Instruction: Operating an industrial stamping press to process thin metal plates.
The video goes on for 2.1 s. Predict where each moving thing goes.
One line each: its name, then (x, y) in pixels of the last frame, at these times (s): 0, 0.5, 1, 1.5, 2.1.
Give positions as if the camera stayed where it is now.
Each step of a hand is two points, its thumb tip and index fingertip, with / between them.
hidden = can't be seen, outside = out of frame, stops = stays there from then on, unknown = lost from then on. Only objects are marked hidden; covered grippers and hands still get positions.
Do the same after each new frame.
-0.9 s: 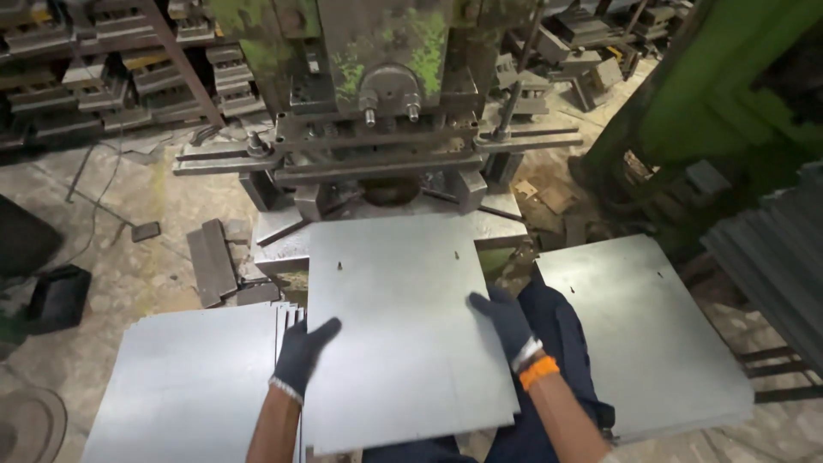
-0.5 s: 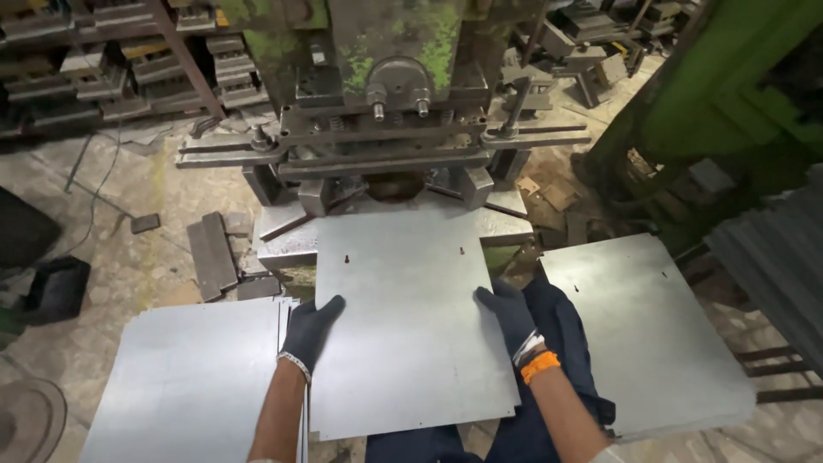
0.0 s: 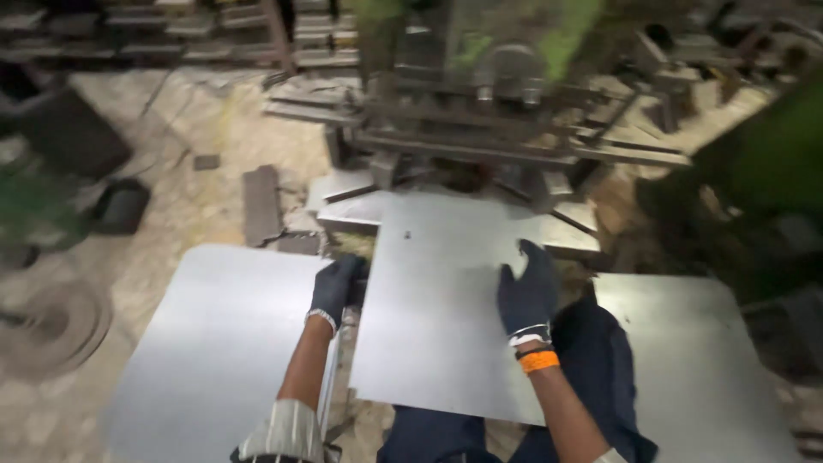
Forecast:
metal plate with two keyholes: (453, 306) (465, 284) stops
blank metal plate: (225, 360) (225, 360) (235, 319) (245, 321) (323, 274)
left hand: (361, 255)/(358, 264) (162, 295)/(113, 282) (270, 337)/(248, 315) (285, 320)/(248, 306) (263, 298)/(252, 297)
right hand: (498, 265)/(517, 244) (331, 322)/(330, 330) (266, 315)/(274, 313) (317, 332)/(313, 332) (399, 243)/(414, 244)

